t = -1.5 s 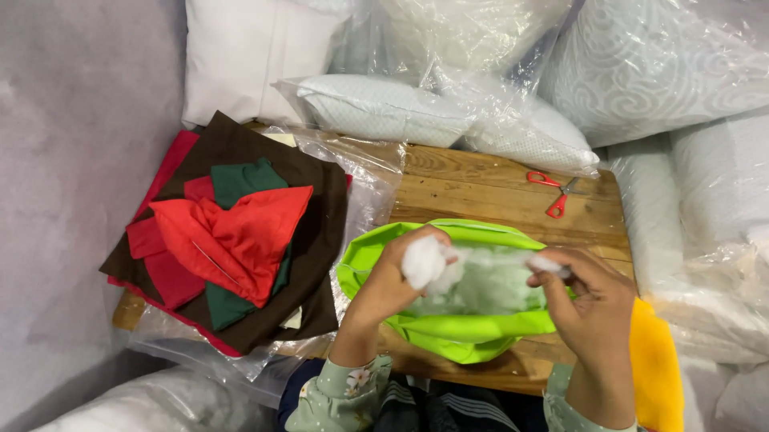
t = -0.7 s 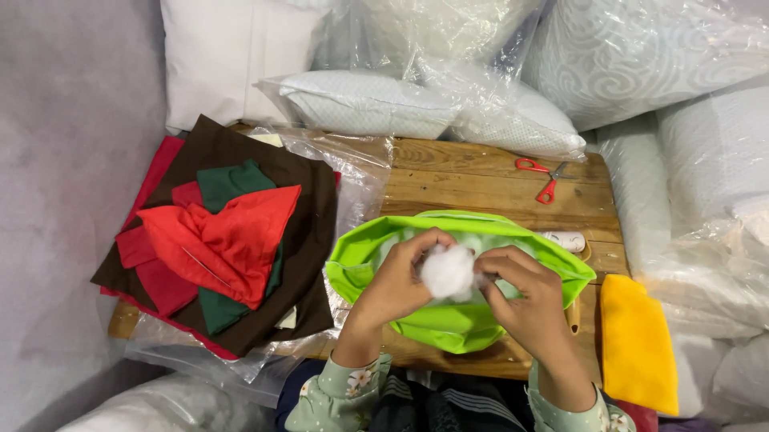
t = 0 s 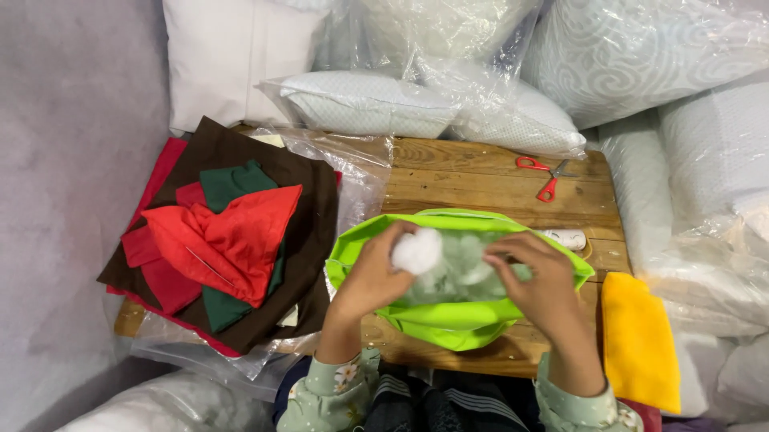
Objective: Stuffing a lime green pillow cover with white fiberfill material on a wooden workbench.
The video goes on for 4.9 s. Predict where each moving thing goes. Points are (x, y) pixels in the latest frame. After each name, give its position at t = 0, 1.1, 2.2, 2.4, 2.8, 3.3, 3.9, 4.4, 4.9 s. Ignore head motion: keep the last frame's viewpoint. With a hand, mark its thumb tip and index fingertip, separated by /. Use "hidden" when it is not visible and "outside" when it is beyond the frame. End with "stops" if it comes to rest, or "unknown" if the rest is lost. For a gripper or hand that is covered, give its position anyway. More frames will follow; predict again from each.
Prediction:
handful of white fiberfill: (417, 251) (363, 236) (383, 229) (405, 230) (463, 264) (534, 239) (461, 269) (550, 239) hidden
left hand: (404, 273)/(420, 238) (398, 237)/(382, 211) (387, 258)/(394, 211) (392, 260)/(392, 216) (445, 280)/(453, 253) (402, 238)/(399, 216) (438, 265)/(462, 253) (375, 243)/(400, 223) (456, 262)/(447, 241)
right hand: (483, 259)/(484, 254) (535, 244)/(533, 245) (519, 259)/(514, 261) (489, 257)/(486, 252) (464, 284)/(467, 242) (544, 249)/(557, 241) (481, 260)/(477, 273) (579, 250)/(575, 249) (485, 250)/(477, 236)

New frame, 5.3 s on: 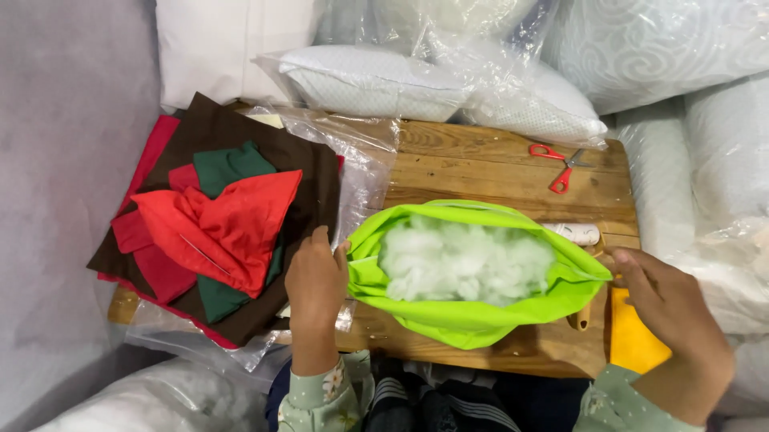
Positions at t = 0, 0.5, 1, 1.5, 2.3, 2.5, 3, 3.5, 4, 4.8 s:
lime green pillow cover: (471, 271) (462, 271) (476, 261) (457, 268) (442, 253) (436, 263) (432, 234) stops
left hand: (344, 245)/(326, 231) (370, 223)/(363, 203) (315, 214)/(316, 206) (337, 233)/(346, 206) (431, 246)/(439, 240) (413, 241)/(421, 239) (430, 261)/(429, 245) (440, 280)/(440, 258) (264, 406)/(277, 388) outside
right hand: (624, 259)/(609, 256) (560, 255)/(538, 217) (633, 224)/(637, 215) (639, 247)/(644, 237) (460, 308)/(451, 293) (454, 311)/(438, 283) (456, 272)/(453, 249) (454, 286)/(450, 262) (421, 329)/(410, 310) outside

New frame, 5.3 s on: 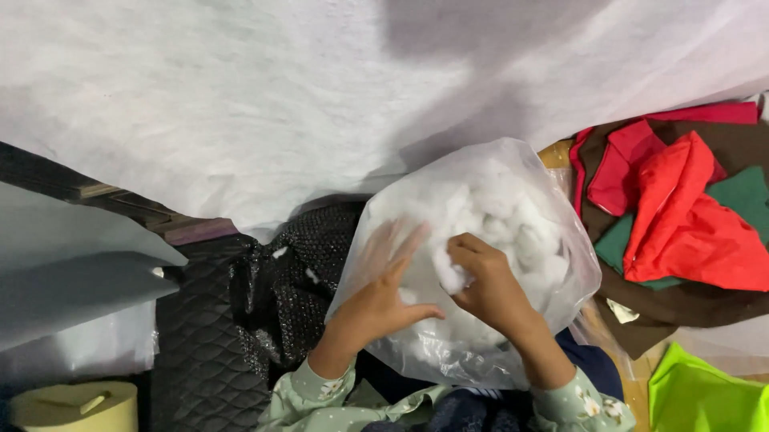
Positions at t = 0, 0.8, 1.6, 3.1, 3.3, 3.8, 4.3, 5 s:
lime green pillow cover: (709, 394) (709, 394) (709, 394) outside outside stops
handful of white fiberfill: (452, 271) (632, 351) outside outside outside outside outside outside
left hand: (448, 320)/(429, 224) outside/(463, 266) outside outside outside outside outside outside
right hand: (444, 273)/(448, 275) (586, 353)/(599, 344) outside outside outside outside outside outside

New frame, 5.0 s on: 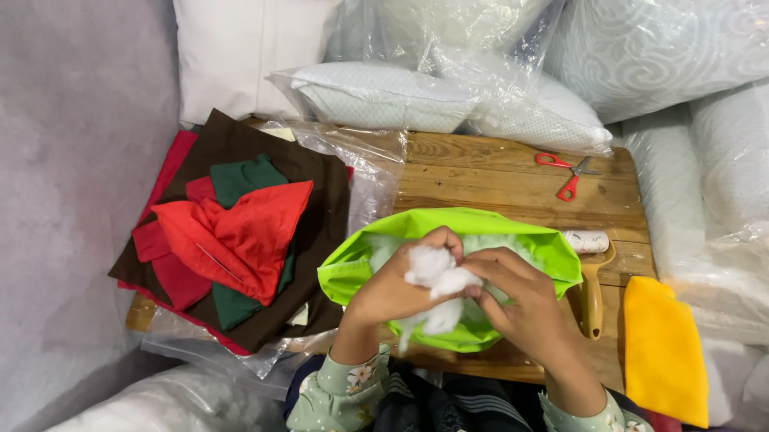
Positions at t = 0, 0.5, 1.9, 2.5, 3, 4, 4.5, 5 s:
handful of white fiberfill: (437, 276) (410, 260) (398, 248) (445, 277) (428, 267) (419, 263) (439, 267) (401, 250)
left hand: (477, 293)/(458, 264) (415, 267)/(439, 245) (381, 263)/(383, 226) (468, 295)/(477, 245) (455, 274)/(445, 249) (416, 267)/(440, 244) (455, 274)/(465, 260) (386, 261)/(414, 241)
right hand: (468, 285)/(461, 270) (546, 269)/(529, 268) (497, 293)/(507, 223) (487, 279)/(472, 279) (507, 288)/(518, 240) (460, 284)/(462, 267) (471, 288)/(470, 252) (572, 252)/(550, 246)

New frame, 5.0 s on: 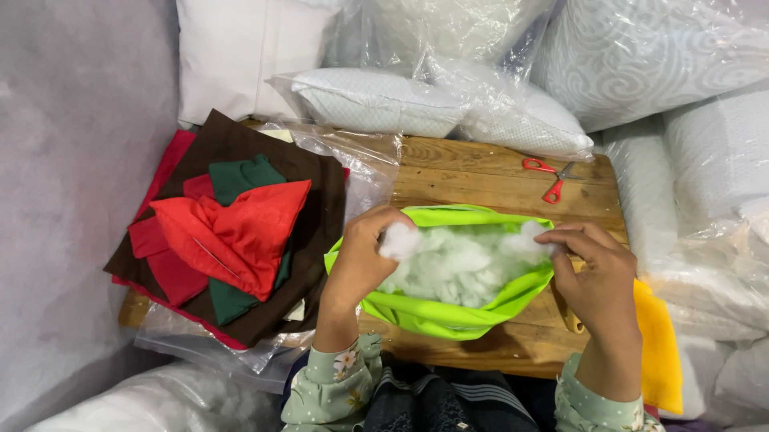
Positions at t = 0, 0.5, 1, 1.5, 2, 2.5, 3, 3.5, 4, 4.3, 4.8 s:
lime green pillow cover: (445, 271) (445, 271) (444, 266) (465, 246) (471, 257) (482, 256) (477, 271) (476, 276) (468, 281) (463, 295) (467, 258)
left hand: (385, 253)/(413, 233) (424, 272)/(454, 238) (343, 222)/(315, 225) (347, 206)/(352, 197) (384, 218)/(384, 188) (344, 238)/(334, 199) (390, 262)/(392, 228) (403, 318)/(386, 209) (416, 326)/(395, 218) (414, 293)/(399, 226) (429, 270)/(441, 210)
right hand: (560, 244)/(540, 238) (499, 245)/(481, 236) (570, 228)/(550, 239) (598, 228)/(579, 187) (597, 225)/(584, 198) (645, 260)/(653, 221) (579, 256)/(579, 253) (495, 355)/(506, 238) (494, 323)/(534, 221) (504, 315)/(545, 230) (493, 274)/(519, 196)

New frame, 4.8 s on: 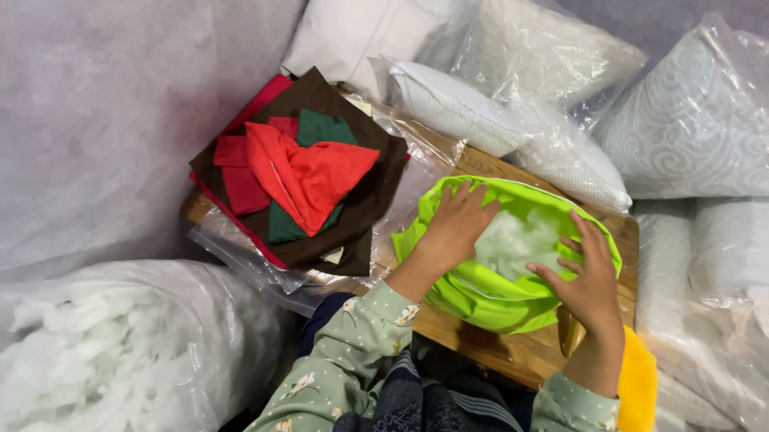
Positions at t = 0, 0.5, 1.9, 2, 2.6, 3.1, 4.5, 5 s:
lime green pillow cover: (505, 254) (497, 271) stops
handful of white fiberfill: hidden hidden (189, 315) (212, 310) (534, 212) (520, 209) (487, 184) (533, 230)
left hand: (465, 256)/(495, 208) (262, 408)/(256, 367) outside outside (547, 231)/(541, 203) (528, 228)/(517, 210) (493, 206)/(488, 186) (530, 239)/(526, 232)
right hand: (531, 268)/(574, 209) (438, 286)/(436, 241) (189, 350)/(174, 321) (204, 333)/(189, 302) (519, 258)/(548, 212) (550, 251)/(548, 250) (537, 247)/(533, 248) (547, 250)/(544, 248)

